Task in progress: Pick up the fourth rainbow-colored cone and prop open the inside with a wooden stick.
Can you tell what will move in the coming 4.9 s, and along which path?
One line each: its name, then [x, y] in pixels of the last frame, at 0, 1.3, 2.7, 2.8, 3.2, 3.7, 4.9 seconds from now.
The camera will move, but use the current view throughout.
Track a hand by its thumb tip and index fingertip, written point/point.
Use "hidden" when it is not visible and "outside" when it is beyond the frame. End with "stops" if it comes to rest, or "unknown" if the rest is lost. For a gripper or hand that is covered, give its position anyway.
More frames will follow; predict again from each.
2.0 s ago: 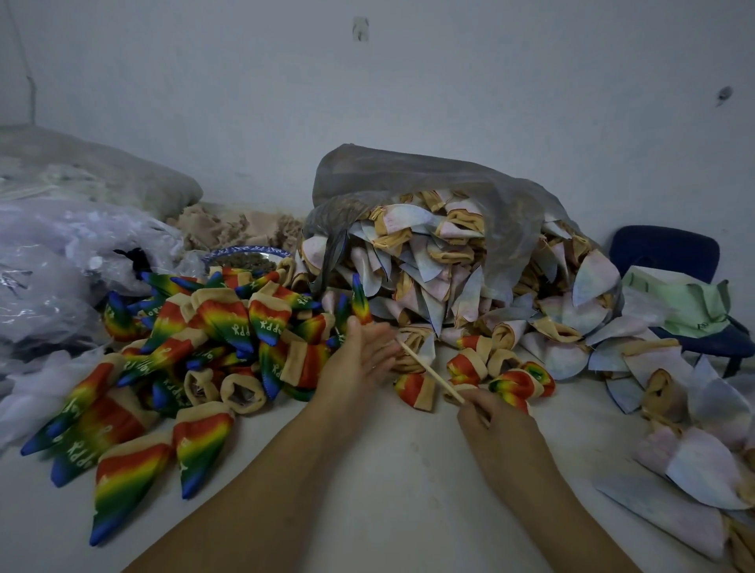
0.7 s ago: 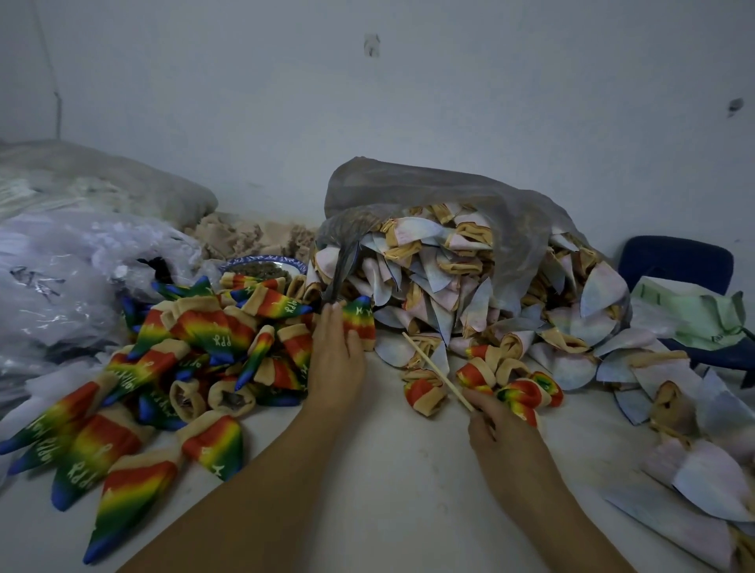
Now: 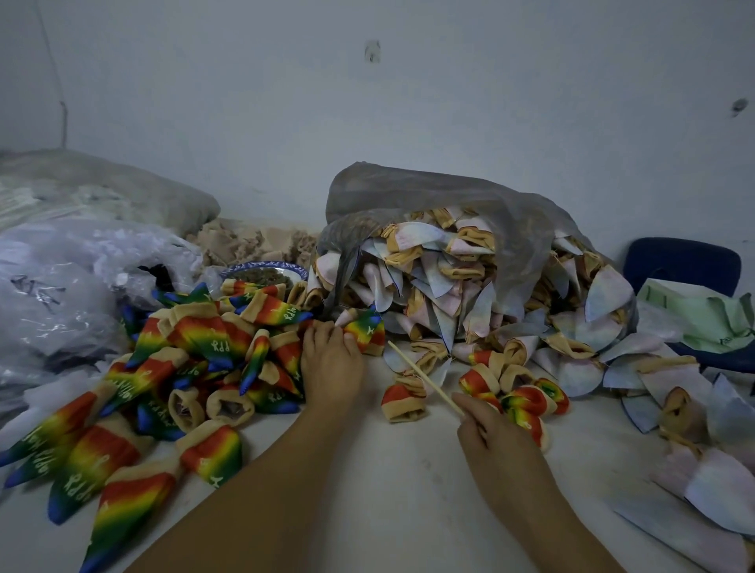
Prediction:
wooden stick: [432, 384] [447, 382] [413, 388] [349, 375] [441, 381] [427, 399] [459, 381]
rainbow fabric cone with pale lining: hidden [327, 294] [381, 316] [419, 318] [417, 325] [389, 332] [408, 297]
left hand: [338, 329]/[334, 321] [318, 314]/[323, 303] [361, 327]/[374, 319] [392, 328]/[410, 320] [394, 335]/[412, 329] [376, 324]/[381, 321] [393, 307]/[398, 304]
right hand: [462, 414]/[447, 386] [473, 401]/[455, 375] [444, 410]/[424, 369] [435, 414]/[404, 382] [459, 404]/[447, 364] [468, 407]/[443, 393] [487, 408]/[500, 440]

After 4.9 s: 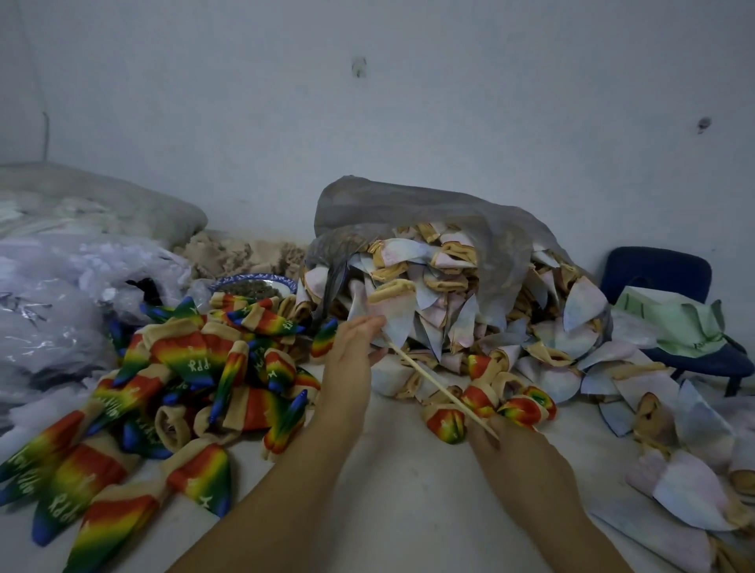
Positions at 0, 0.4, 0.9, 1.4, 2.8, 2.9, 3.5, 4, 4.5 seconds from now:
wooden stick: [444, 390] [509, 320] [527, 319] [461, 339] [396, 371] [407, 361] [509, 328] [502, 321] [477, 324]
rainbow fabric cone with pale lining: [394, 310] [457, 363] [482, 382] [460, 392] [439, 401] [438, 406] [463, 397] [467, 394] [455, 391]
left hand: [379, 320]/[384, 316] [423, 373]/[442, 358] [450, 395]/[468, 386] [461, 395]/[469, 382] [424, 369]/[449, 393] [424, 368]/[448, 390] [461, 387]/[455, 406] [451, 393]/[458, 373] [446, 381]/[452, 373]
right hand: [471, 416]/[484, 447] [490, 378]/[469, 398] [501, 372]/[483, 374] [464, 394]/[459, 398] [441, 408]/[437, 373] [448, 400]/[441, 378] [484, 382]/[474, 379] [484, 383]/[472, 378] [469, 386]/[458, 389]

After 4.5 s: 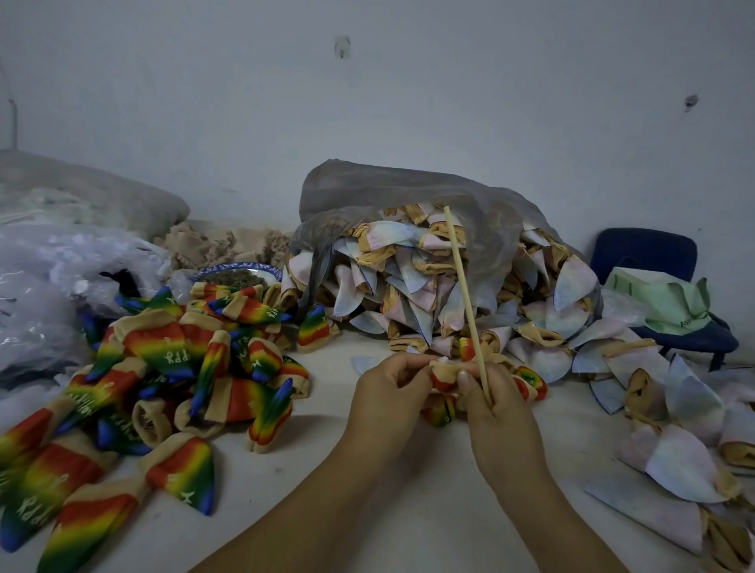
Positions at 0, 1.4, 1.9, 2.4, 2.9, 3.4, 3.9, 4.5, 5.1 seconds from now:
wooden stick: [467, 305] [506, 306] [520, 328] [479, 330] [505, 306] [494, 319] [445, 329] [382, 373] [377, 402]
rainbow fabric cone with pale lining: [446, 375] [451, 371] [449, 373] [434, 385] [455, 386] [454, 387] [407, 371] [326, 361] [337, 368]
left hand: [436, 364]/[443, 356] [432, 364]/[446, 361] [429, 361]/[447, 361] [413, 361]/[433, 366] [448, 357]/[449, 360] [450, 353]/[445, 345] [402, 335]/[414, 351] [325, 328]/[339, 327] [346, 325]/[341, 351]
right hand: [461, 368]/[449, 372] [479, 363]/[470, 373] [480, 365]/[465, 351] [454, 367]/[434, 354] [473, 363]/[460, 350] [468, 368]/[455, 361] [445, 377]/[426, 407] [422, 417]/[401, 375] [410, 422]/[393, 404]

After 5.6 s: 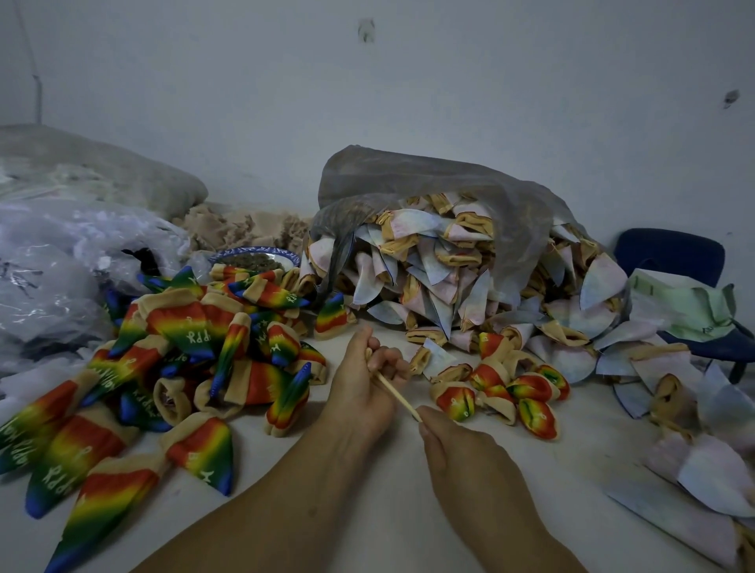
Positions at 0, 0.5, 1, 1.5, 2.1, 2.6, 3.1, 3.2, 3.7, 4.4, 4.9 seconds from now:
wooden stick: [399, 396] [400, 388] [387, 396] [396, 393] [400, 387] [406, 391] [417, 379] [423, 379] [437, 381] [427, 377] [412, 373]
rainbow fabric cone with pale lining: [372, 358] [372, 353] [347, 349] [363, 349] [374, 351] [378, 355] [386, 341] [390, 337] [395, 339] [393, 330] [380, 337]
left hand: [376, 323]/[378, 344] [385, 330]/[393, 346] [365, 319]/[373, 326] [376, 320]/[385, 343] [356, 314]/[392, 342] [384, 331]/[390, 324] [389, 318]/[420, 349] [395, 316]/[420, 365] [400, 325]/[404, 379] [398, 327]/[408, 326] [362, 316]/[376, 323]
right hand: [420, 415]/[408, 403] [428, 407]/[419, 386] [418, 420]/[409, 415] [420, 414]/[412, 415] [430, 408]/[418, 404] [434, 409]/[424, 403] [446, 398]/[433, 388] [449, 397]/[436, 387] [464, 394]/[450, 388] [441, 398]/[426, 403] [440, 401]/[425, 398]

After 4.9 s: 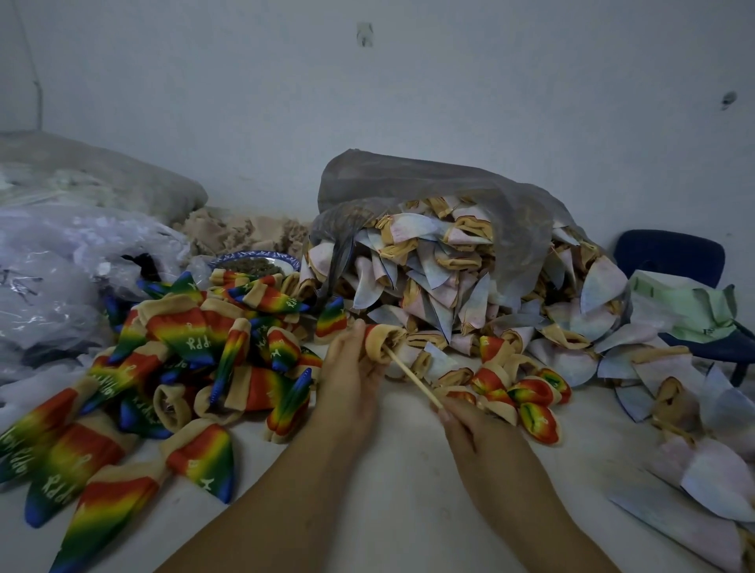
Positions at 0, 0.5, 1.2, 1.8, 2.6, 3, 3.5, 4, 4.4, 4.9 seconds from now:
wooden stick: [413, 377] [414, 385] [413, 389] [412, 394] [411, 399] [404, 401] [411, 394] [410, 396] [411, 394] [415, 392]
rainbow fabric cone with pale lining: [380, 341] [379, 345] [370, 361] [375, 362] [369, 363] [378, 365] [381, 360] [364, 351] [361, 345] [372, 339]
left hand: [362, 321]/[376, 327] [366, 319]/[401, 328] [384, 331]/[387, 338] [383, 321]/[401, 338] [371, 321]/[378, 340] [390, 330]/[400, 338] [391, 332]/[408, 350] [380, 323]/[397, 363] [378, 313]/[384, 362] [391, 312]/[399, 366]
right hand: [440, 406]/[426, 402] [444, 409]/[431, 401] [444, 413]/[432, 405] [439, 421]/[425, 430] [440, 423]/[436, 434] [428, 420]/[424, 432] [434, 413]/[426, 407] [431, 417]/[421, 415] [431, 417]/[418, 432] [431, 414]/[415, 438]

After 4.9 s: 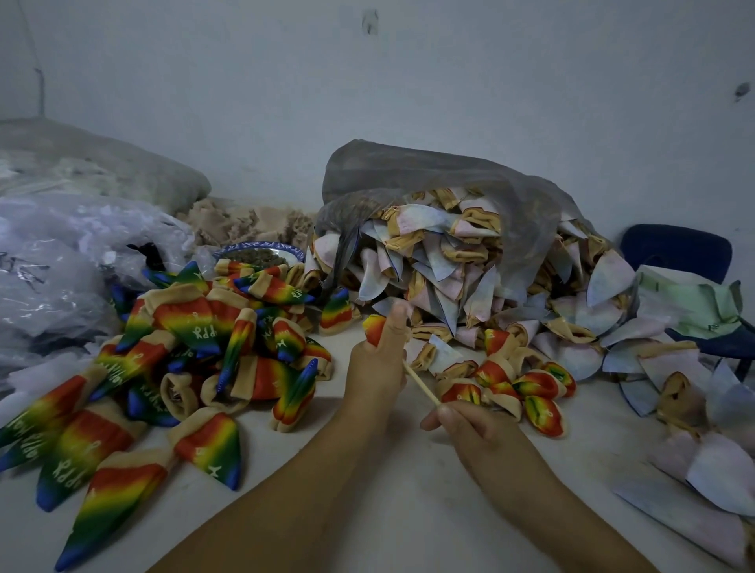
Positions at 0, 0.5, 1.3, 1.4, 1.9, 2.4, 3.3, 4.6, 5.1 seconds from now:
wooden stick: [421, 384] [431, 388] [422, 379] [423, 378] [431, 377] [426, 372] [448, 376] [426, 341] [450, 334]
rainbow fabric cone with pale lining: [379, 331] [383, 345] [385, 338] [385, 339] [403, 337] [384, 332] [399, 342] hidden [378, 360]
left hand: [398, 304]/[405, 358] [411, 342]/[407, 370] [364, 310]/[401, 368] [364, 311]/[405, 365] [397, 316]/[414, 366] [363, 309]/[396, 367] [417, 333]/[410, 379] [460, 344]/[457, 400] [444, 335]/[445, 383]
right hand: [437, 407]/[421, 430] [451, 409]/[444, 425] [447, 402]/[441, 423] [447, 403]/[441, 424] [448, 396]/[435, 422] [457, 396]/[447, 422] [472, 398]/[476, 428] [460, 382]/[446, 394] [473, 375]/[464, 401]

